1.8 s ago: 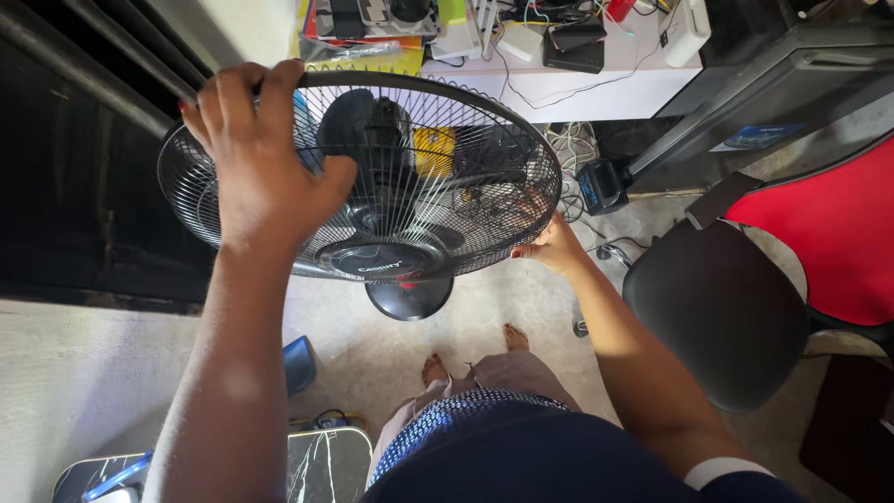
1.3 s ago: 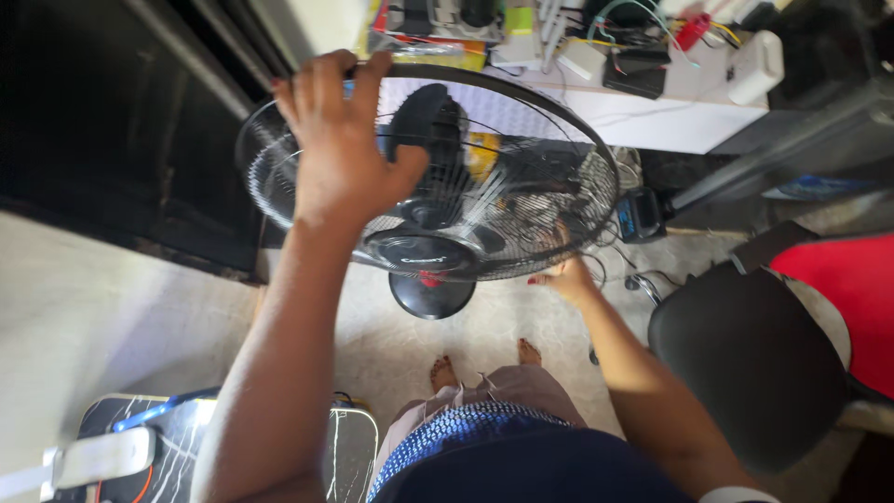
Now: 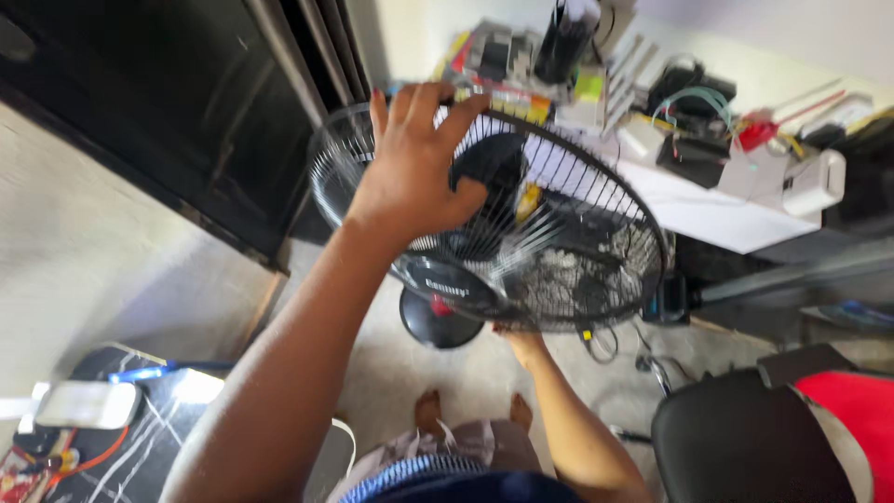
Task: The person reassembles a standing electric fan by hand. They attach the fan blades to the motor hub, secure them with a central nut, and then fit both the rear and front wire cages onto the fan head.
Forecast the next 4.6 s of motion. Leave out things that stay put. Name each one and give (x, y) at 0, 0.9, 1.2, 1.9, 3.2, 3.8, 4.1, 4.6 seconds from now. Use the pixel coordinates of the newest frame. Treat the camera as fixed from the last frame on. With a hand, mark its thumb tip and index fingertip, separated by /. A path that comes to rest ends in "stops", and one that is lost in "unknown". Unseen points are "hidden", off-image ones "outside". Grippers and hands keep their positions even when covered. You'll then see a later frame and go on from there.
front wire fan grille with Century badge: (458, 257) (481, 268) (479, 272) (471, 270) (383, 341) (430, 386) (420, 396) (417, 402)
black fan cage rim ring: (486, 212) (509, 212) (520, 207) (510, 204) (521, 193) (512, 207) (490, 217) (472, 224)
black and red standing fan: (475, 231) (493, 234) (485, 232) stops
left hand: (468, 184)/(478, 95) (507, 194)/(534, 123) (522, 216)/(517, 158) (506, 226)/(495, 164) (458, 346)/(393, 365) (462, 395)/(426, 407) (463, 423)/(433, 423) (458, 430)/(427, 432)
right hand: (493, 324)/(496, 309) (508, 326)/(509, 311) (505, 333)/(512, 303) (509, 327)/(517, 313) (515, 330)/(515, 317) (495, 308)/(494, 288) (486, 302)/(488, 297) (474, 298)/(480, 292)

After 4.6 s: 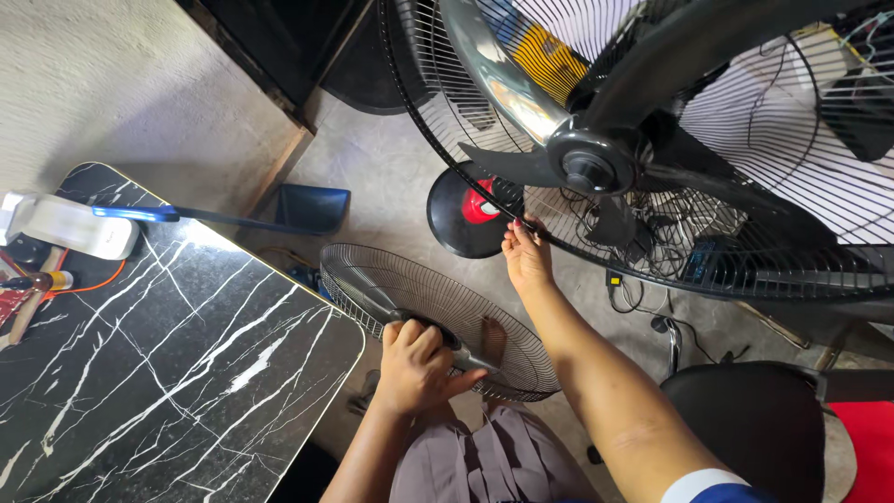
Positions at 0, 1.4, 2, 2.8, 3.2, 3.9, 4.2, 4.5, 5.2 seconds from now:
front wire fan grille with Century badge: (437, 327) (416, 321) (409, 310) (363, 372) (295, 354) (192, 425) (204, 414) stops
black fan cage rim ring: (664, 98) (660, 66) (681, 93) (637, 82) (637, 82) (637, 82) (637, 82) (637, 82) (674, 120)
left hand: (478, 372)/(441, 364) (459, 358)/(416, 360) (459, 344)/(416, 348) (393, 490)/(348, 489) outside (192, 488)/(186, 490) (307, 305)/(312, 303) (412, 150)/(413, 149) (407, 104)/(400, 106)
right hand: (518, 223)/(527, 218) (461, 163)/(453, 159) (450, 143)/(444, 152) (505, 299)/(521, 274) (436, 311)/(423, 280) (342, 362)/(341, 326) (409, 352)/(411, 329) (580, 285)/(589, 276) (625, 270)/(616, 269)

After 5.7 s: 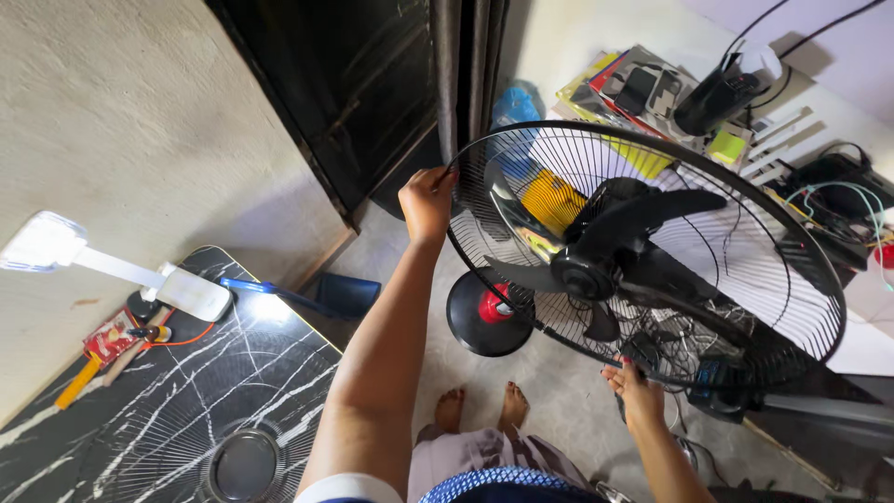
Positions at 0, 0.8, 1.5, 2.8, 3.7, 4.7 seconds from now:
black fan cage rim ring: (645, 254) (630, 264) (626, 251) (635, 254) (624, 252) (674, 233)
left hand: (451, 175)/(445, 170) (501, 156)/(499, 140) (526, 147)/(521, 138) (685, 188)/(701, 169) (686, 186)/(712, 164) outside
right hand: (626, 356)/(616, 356) (760, 377)/(763, 389) (791, 379)/(804, 382) (825, 327)/(844, 315) (777, 252)/(800, 239) (397, 493)/(362, 491)

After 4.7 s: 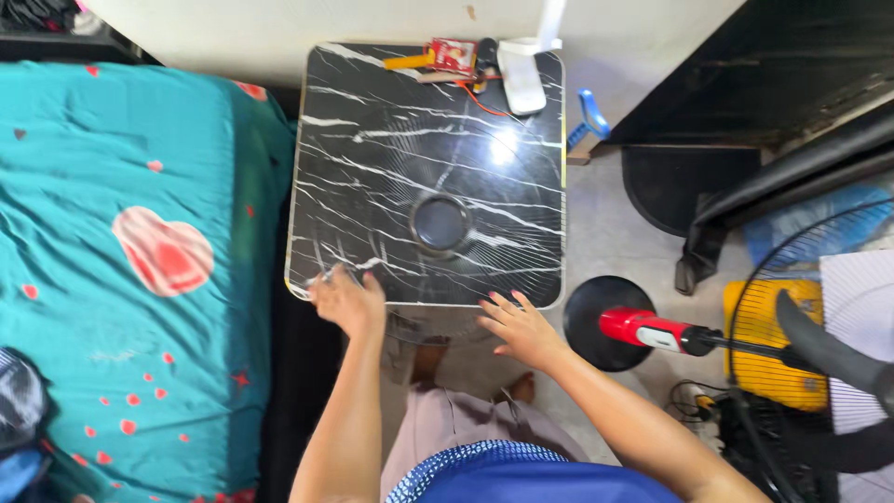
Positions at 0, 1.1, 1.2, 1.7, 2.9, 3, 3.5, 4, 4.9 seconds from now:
front wire fan grille with Century badge: (440, 224) (717, 292) (751, 331) (868, 416) (776, 420) (772, 417) (766, 414) (770, 411) (792, 436)
black fan cage rim ring: (859, 356) (859, 356) (859, 356) (859, 356) (859, 356) (859, 356) (859, 356) outside outside
black and red standing fan: (873, 384) (873, 384) (873, 384) (873, 384) (873, 384) (873, 384) (873, 384) (873, 384) outside
left hand: (366, 276)/(341, 269) (542, 232)/(538, 240) (570, 238)/(567, 245) (798, 238)/(793, 227) (822, 255)/(820, 229) (819, 251)/(814, 228) (831, 254)/(828, 236) (821, 251)/(814, 230) (828, 257)/(826, 235)
right hand: (500, 349)/(485, 320) outside outside outside outside outside outside outside outside

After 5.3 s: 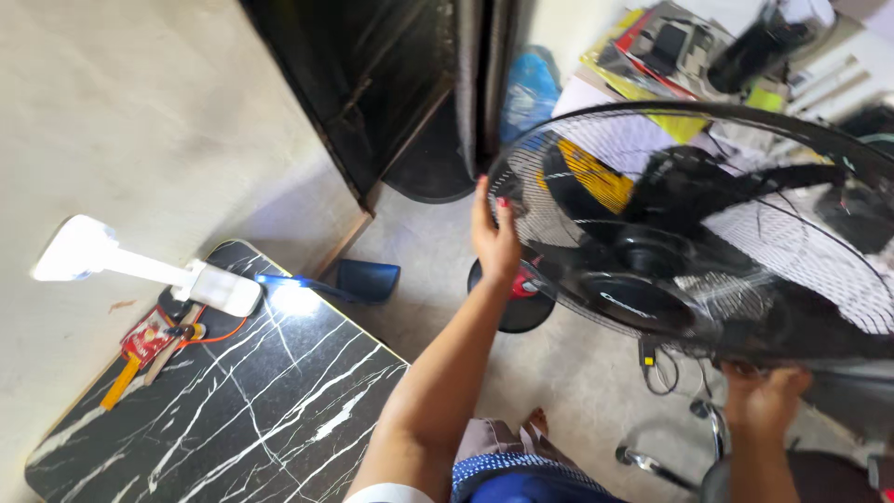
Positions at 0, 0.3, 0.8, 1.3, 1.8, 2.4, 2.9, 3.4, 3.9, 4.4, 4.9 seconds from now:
front wire fan grille with Century badge: (654, 272) (659, 269) (667, 278) (667, 284) (671, 286) (670, 284) (673, 284) (670, 287) (652, 283) (645, 284) (605, 272)
black fan cage rim ring: (705, 231) (686, 225) (664, 230) (642, 233) (645, 232) (666, 228) (675, 228) (679, 228) (680, 230) (719, 228) (707, 226)
black and red standing fan: (651, 246) (648, 239) (645, 243) (632, 248) (633, 243) (637, 242) (642, 243) (646, 246) (638, 247) (654, 248) (668, 249)
left hand: (504, 200)/(486, 178) (506, 192)/(504, 172) (508, 197)/(514, 179) (512, 198)/(515, 181) (505, 189)/(517, 184) (508, 188)/(514, 184) (501, 187)/(513, 179) (498, 189)/(512, 186) (472, 197)/(497, 198) (463, 219)/(483, 211) (486, 239)/(502, 220)
right hand: (798, 362)/(785, 338) (803, 343)/(817, 332) (850, 346)/(821, 318) (820, 329)/(793, 306) (821, 334)/(791, 322) (819, 354)/(802, 325) (813, 349)/(795, 334) (812, 355)/(801, 335) (780, 359)/(789, 348) (787, 371)/(785, 347) (779, 373)/(759, 339)

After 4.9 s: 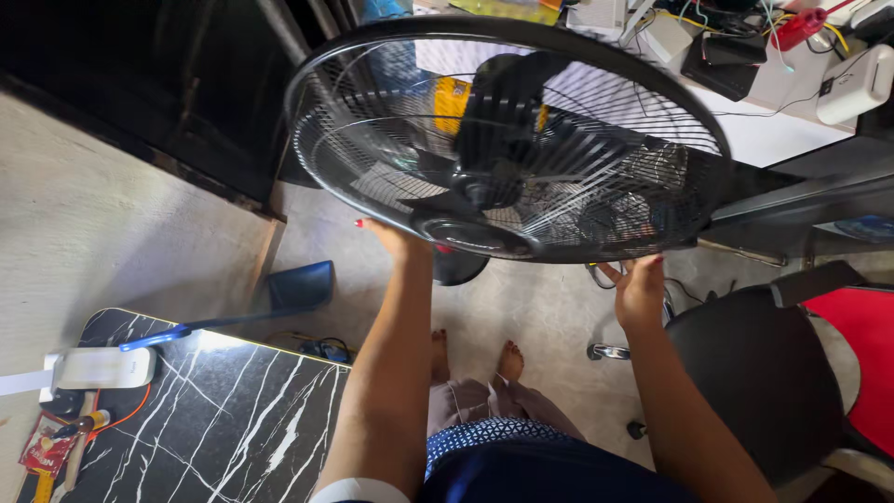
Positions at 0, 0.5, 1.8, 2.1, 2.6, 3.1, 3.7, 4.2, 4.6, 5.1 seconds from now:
front wire fan grille with Century badge: (486, 207) (460, 190) (466, 180) (482, 183) (483, 183) (491, 182) (519, 208) (511, 204) (496, 209) (495, 216)
black fan cage rim ring: (507, 140) (474, 124) (483, 112) (506, 116) (499, 121) (510, 125) (542, 160) (524, 168) (499, 170) (506, 167)
black and red standing fan: (489, 175) (478, 161) (489, 154) (500, 156) (501, 154) (509, 154) (518, 179) (505, 177) (492, 183) (494, 183)
left hand: (363, 209)/(378, 184) (426, 232)/(436, 212) (524, 230)/(462, 230) (531, 225)/(466, 227) (530, 225)/(467, 228) (521, 218)/(459, 223) (550, 232)/(438, 216) (544, 239)/(441, 203) (549, 246)/(449, 203) (358, 141)/(311, 106)
right hand: (658, 255)/(640, 227) (610, 253)/(637, 229) (634, 249)/(646, 213) (691, 234)/(714, 162) (689, 216)/(707, 142) (681, 139)/(702, 33) (575, 123)/outside (556, 128)/outside (459, 108)/(413, 5) (476, 108)/outside

